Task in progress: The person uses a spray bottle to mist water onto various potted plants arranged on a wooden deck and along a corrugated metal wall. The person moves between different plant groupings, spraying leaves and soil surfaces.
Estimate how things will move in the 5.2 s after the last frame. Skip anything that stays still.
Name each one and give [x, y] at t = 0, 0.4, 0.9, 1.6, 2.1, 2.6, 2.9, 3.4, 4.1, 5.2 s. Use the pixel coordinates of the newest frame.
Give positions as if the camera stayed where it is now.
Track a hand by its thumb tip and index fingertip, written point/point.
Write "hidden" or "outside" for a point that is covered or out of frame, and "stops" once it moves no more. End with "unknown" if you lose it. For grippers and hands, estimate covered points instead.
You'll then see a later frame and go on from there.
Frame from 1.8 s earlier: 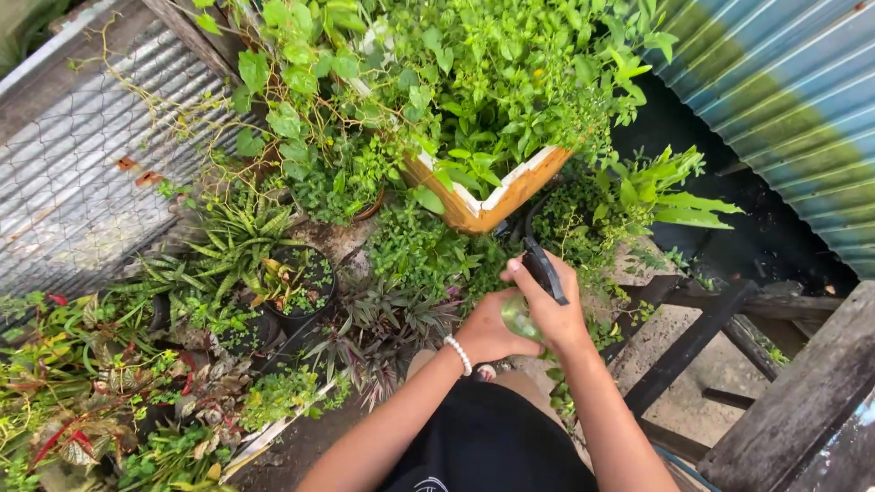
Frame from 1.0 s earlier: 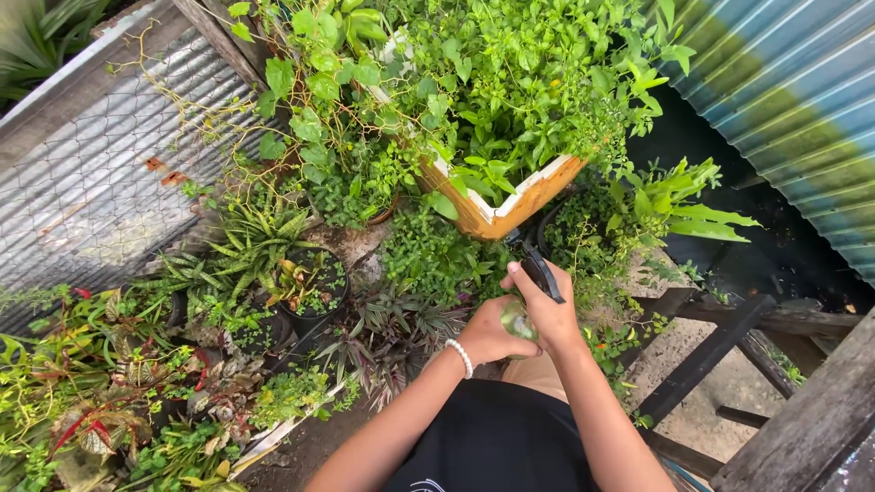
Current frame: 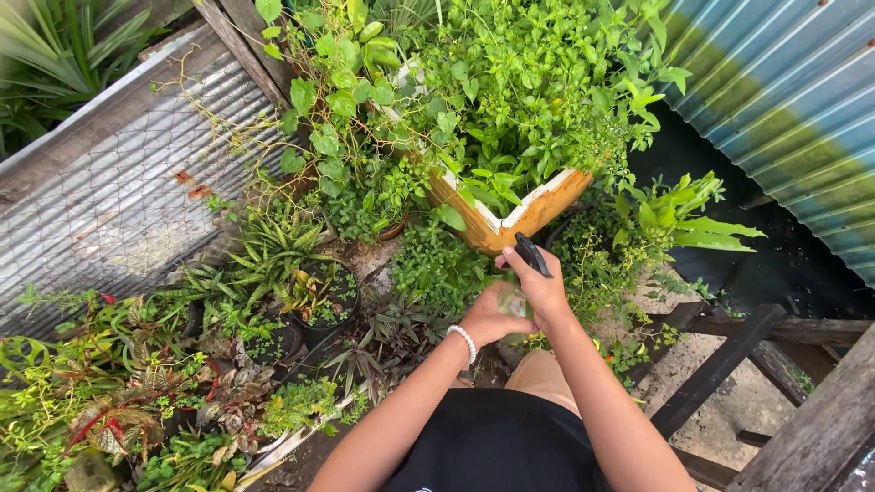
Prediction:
clear spray bottle with black trigger head: [518, 287] [525, 262] [546, 269] [544, 306] [513, 331] [545, 401] [547, 435] [500, 465] outside [400, 474]
left hand: [540, 330]/[522, 297] [540, 297]/[516, 268] [553, 301]/[528, 270] [557, 350]/[549, 312] [532, 374]/[516, 330] [559, 448]/[543, 391] [560, 481]/[548, 430] outside/[500, 445] outside/[415, 484] outside/[408, 460]
right hand: [502, 248]/[497, 261] [526, 219]/[520, 237] [549, 225]/[545, 237] [528, 275]/[526, 279] [496, 300]/[495, 304] [529, 366]/[528, 368] [537, 401]/[533, 404] [483, 436]/[478, 438] [383, 459]/[378, 468] [381, 437]/[379, 438]

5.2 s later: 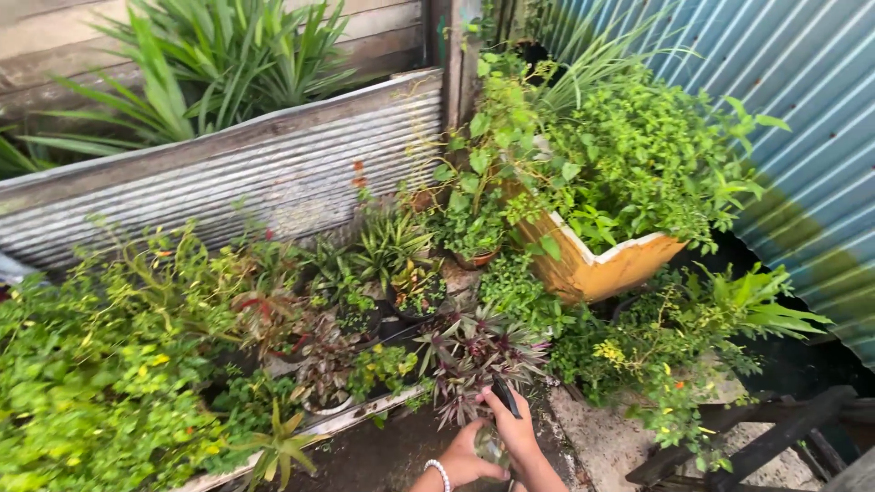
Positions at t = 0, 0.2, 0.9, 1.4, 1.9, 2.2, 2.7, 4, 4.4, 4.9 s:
clear spray bottle with black trigger head: [494, 430] [530, 426] [594, 432] [542, 426] [469, 436] [433, 467] [436, 491] [566, 438] [550, 405] [551, 370]
left hand: [507, 474]/[495, 428] [544, 460]/[529, 421] [603, 469]/[595, 431] [553, 456]/[529, 419] [480, 471]/[472, 433] outside/[443, 464] outside/[436, 479] [585, 475]/[566, 435] [564, 429]/[549, 405] [554, 395]/[552, 372]
right hand: [485, 390]/[480, 393] [520, 385]/[515, 391] [590, 396]/[579, 394] [537, 388]/[528, 390] [457, 404]/[453, 401] [422, 430]/[416, 429] [425, 455]/[421, 449] [562, 414]/[554, 398] [551, 381]/[543, 370] [554, 346]/[549, 337]

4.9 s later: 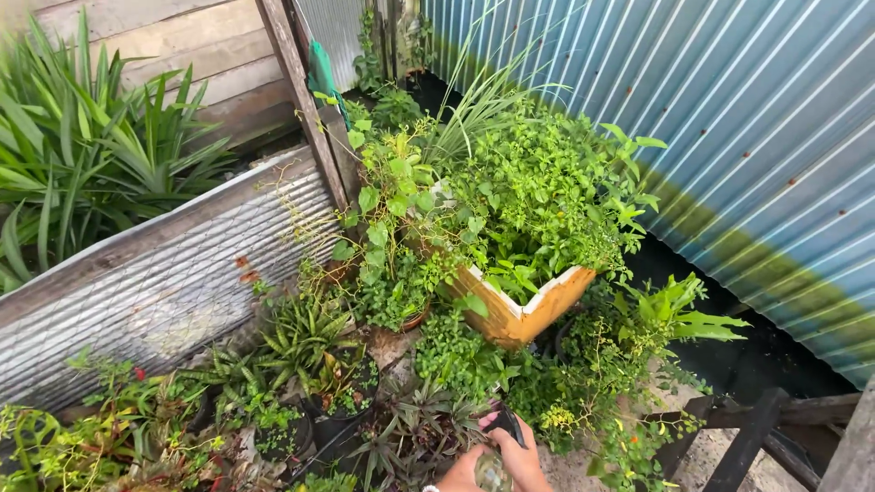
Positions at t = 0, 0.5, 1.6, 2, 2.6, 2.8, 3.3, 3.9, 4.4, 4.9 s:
clear spray bottle with black trigger head: [494, 459] [509, 428] [549, 325] [545, 328] [545, 349] [536, 363] [530, 374] [527, 403] [489, 446] outside
left hand: outside/[497, 453] [525, 454]/[513, 424] [569, 359]/[549, 339] [565, 360]/[546, 340] [568, 381]/[543, 355] [556, 397]/[537, 371] [551, 404]/[530, 380] [548, 437]/[527, 410] [512, 481]/[493, 451] outside
right hand: [491, 432]/[485, 420] [504, 402]/[497, 393] [544, 293]/[538, 299] [541, 299]/[536, 307] [534, 329]/[536, 329] [530, 341]/[527, 341] [523, 349]/[518, 350] [519, 375]/[515, 377] [481, 413]/[477, 417] [436, 465]/[431, 467]

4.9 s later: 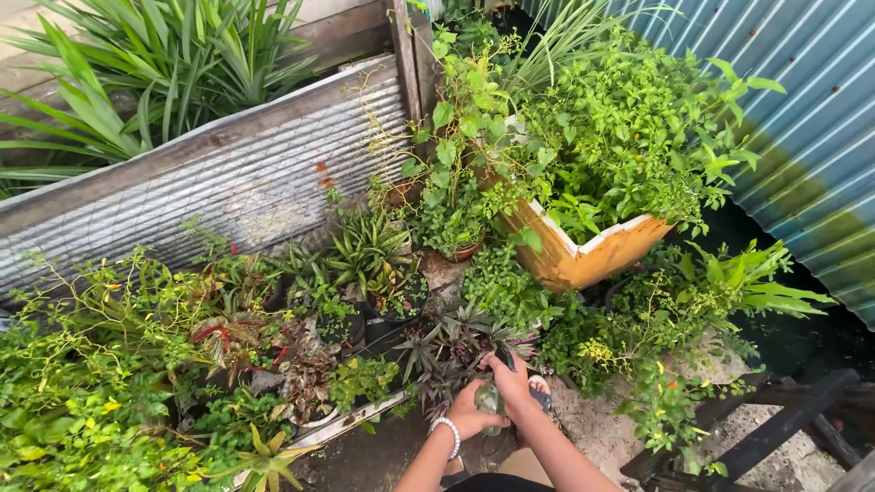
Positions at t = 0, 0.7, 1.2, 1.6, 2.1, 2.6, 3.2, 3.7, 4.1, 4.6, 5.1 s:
clear spray bottle with black trigger head: [492, 387] [508, 364] [567, 334] [605, 322] [609, 325] [614, 320] [559, 336] [524, 385] [501, 418] [509, 401] [570, 364]
left hand: [506, 425]/[494, 392] [521, 397]/[508, 370] [582, 365]/[567, 335] [625, 354]/[606, 330] [624, 357]/[609, 333] [634, 352]/[610, 329] [585, 366]/[560, 345] [546, 421]/[517, 387] [518, 455]/[504, 431] [527, 438]/[510, 412] [583, 393]/[555, 362]
right hand: [488, 359]/[483, 361] [504, 338]/[500, 338] [565, 309]/[561, 309] [604, 298]/[598, 299] [606, 301]/[601, 300] [604, 294]/[598, 295] [544, 304]/[542, 318] [517, 355]/[512, 361] [494, 386]/[491, 393] [502, 369]/[506, 373] [569, 335]/[563, 340]

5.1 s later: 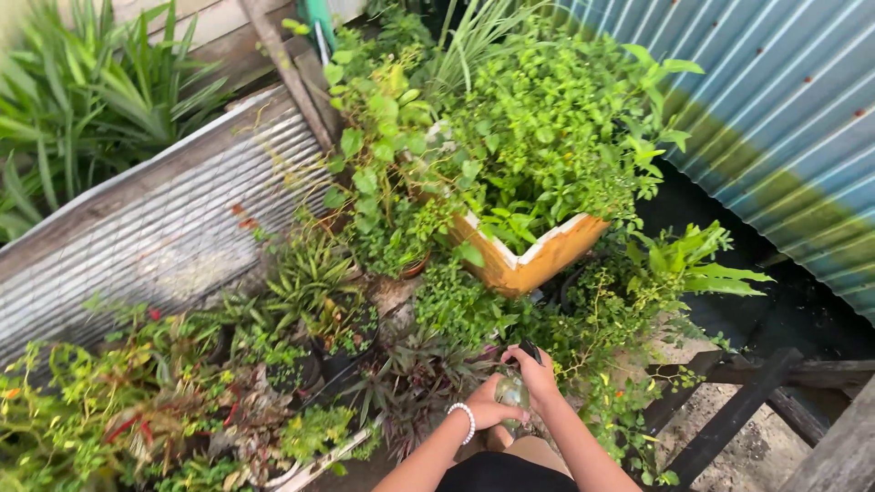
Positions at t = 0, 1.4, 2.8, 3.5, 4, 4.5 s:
clear spray bottle with black trigger head: [514, 383] [569, 358] [445, 445] [447, 483] outside outside
left hand: [527, 416]/[503, 379] [583, 386]/[553, 354] [447, 477]/[444, 431] outside/[448, 471] outside/[445, 491] outside/[376, 478]
right hand: [511, 352]/[505, 359] [568, 331]/[559, 335] [436, 411]/[431, 422] [441, 444]/[435, 446] [435, 469]/[430, 469] [359, 467]/[355, 475]

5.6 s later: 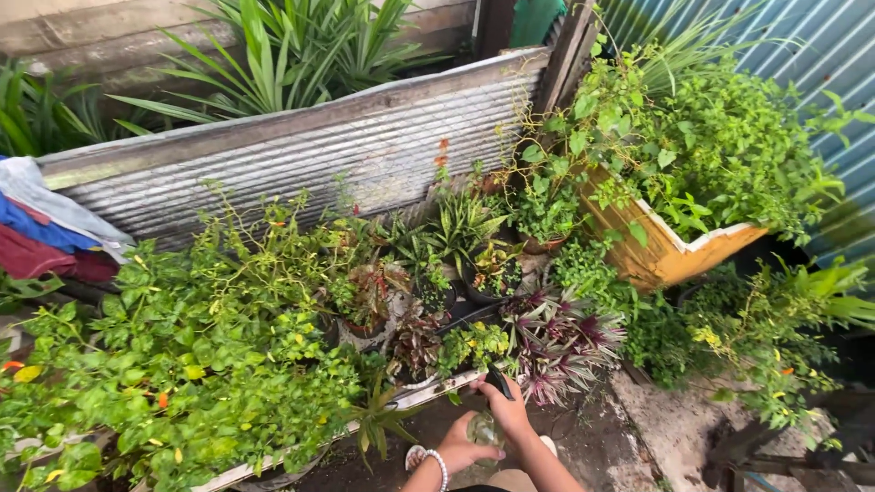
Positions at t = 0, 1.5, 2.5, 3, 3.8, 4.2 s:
clear spray bottle with black trigger head: [487, 418] [588, 410] [463, 367] [455, 374] [414, 365] [379, 434]
left hand: [504, 455]/[489, 428] [606, 448]/[567, 404] [491, 403]/[470, 370] [476, 411]/[456, 381] [441, 403]/[415, 368] [410, 465]/[385, 407]
right hand: [480, 384]/[476, 381] [582, 375]/[575, 382] [444, 330]/[445, 350] [427, 342]/[428, 351] [384, 327]/[390, 343] [352, 396]/[377, 413]

